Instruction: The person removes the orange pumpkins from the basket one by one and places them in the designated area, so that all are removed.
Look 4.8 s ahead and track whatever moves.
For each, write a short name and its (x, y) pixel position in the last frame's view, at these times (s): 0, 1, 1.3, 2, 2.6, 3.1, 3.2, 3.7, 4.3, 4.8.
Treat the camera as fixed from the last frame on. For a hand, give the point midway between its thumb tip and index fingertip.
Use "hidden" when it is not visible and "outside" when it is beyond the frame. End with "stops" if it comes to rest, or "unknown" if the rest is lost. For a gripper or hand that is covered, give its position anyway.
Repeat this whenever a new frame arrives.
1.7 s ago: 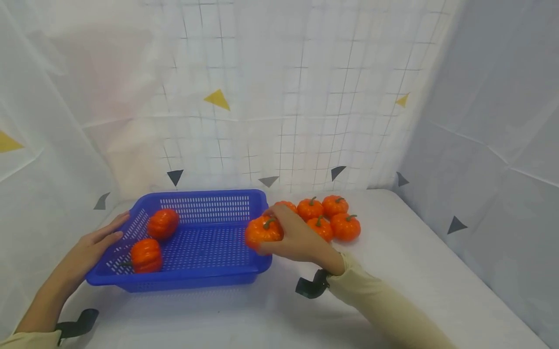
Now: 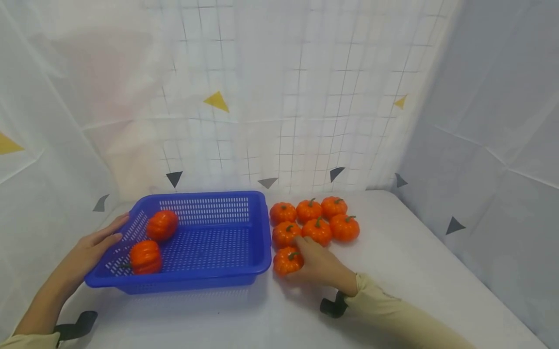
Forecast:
small orange pumpkin: (162, 226) (162, 226) (162, 226) (162, 226) (162, 226) (161, 226) (164, 228) (172, 234) (175, 226) (177, 212)
right hand: (292, 263) (297, 256) (276, 230) (201, 216) (173, 213) (165, 224) (166, 224) (178, 233) (178, 226) (179, 214)

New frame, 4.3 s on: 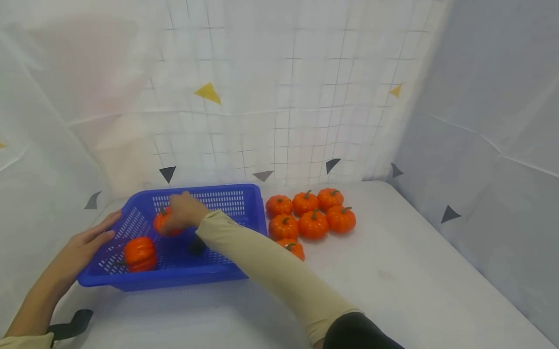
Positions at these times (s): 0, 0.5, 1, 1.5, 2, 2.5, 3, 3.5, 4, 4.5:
small orange pumpkin: (169, 222) (170, 207) (177, 209) (184, 218) (206, 225) (234, 229) (264, 227) (282, 225) (304, 228) (319, 237)
right hand: (172, 222) (173, 210) (180, 207) (187, 217) (206, 225) (234, 227) (265, 224) (282, 224) (307, 226) (322, 237)

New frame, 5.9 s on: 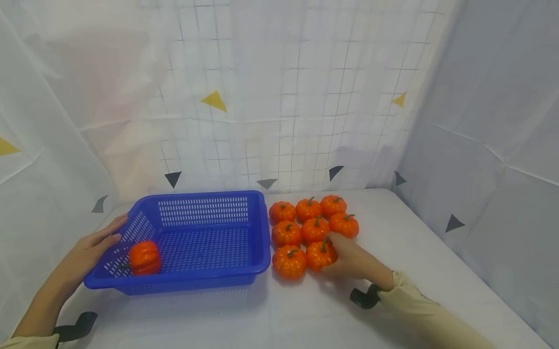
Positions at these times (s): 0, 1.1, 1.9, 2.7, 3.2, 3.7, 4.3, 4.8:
small orange pumpkin: (144, 258) (144, 258) (144, 258) (145, 258) (157, 257) (162, 247) (173, 233) (178, 229)
right hand: (327, 261) (265, 217) (178, 216) (148, 256) (161, 255) (167, 249) (175, 236) (180, 231)

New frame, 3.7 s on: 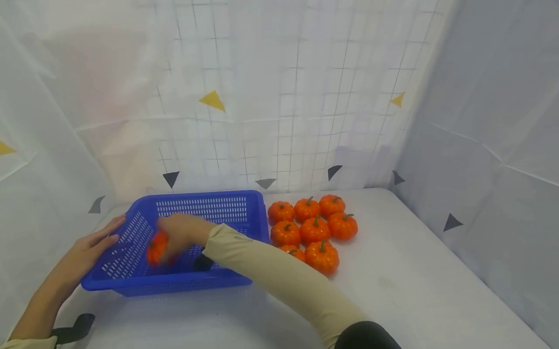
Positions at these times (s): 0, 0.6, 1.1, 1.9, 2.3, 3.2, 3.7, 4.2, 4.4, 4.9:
small orange pumpkin: (160, 248) (171, 234) (176, 230) (206, 226) (240, 229) (281, 221) (306, 223) (325, 221) (325, 221) (330, 220)
right hand: (165, 250) (173, 237) (178, 232) (208, 226) (239, 229) (280, 219) (306, 221) (327, 220) (328, 220) (332, 218)

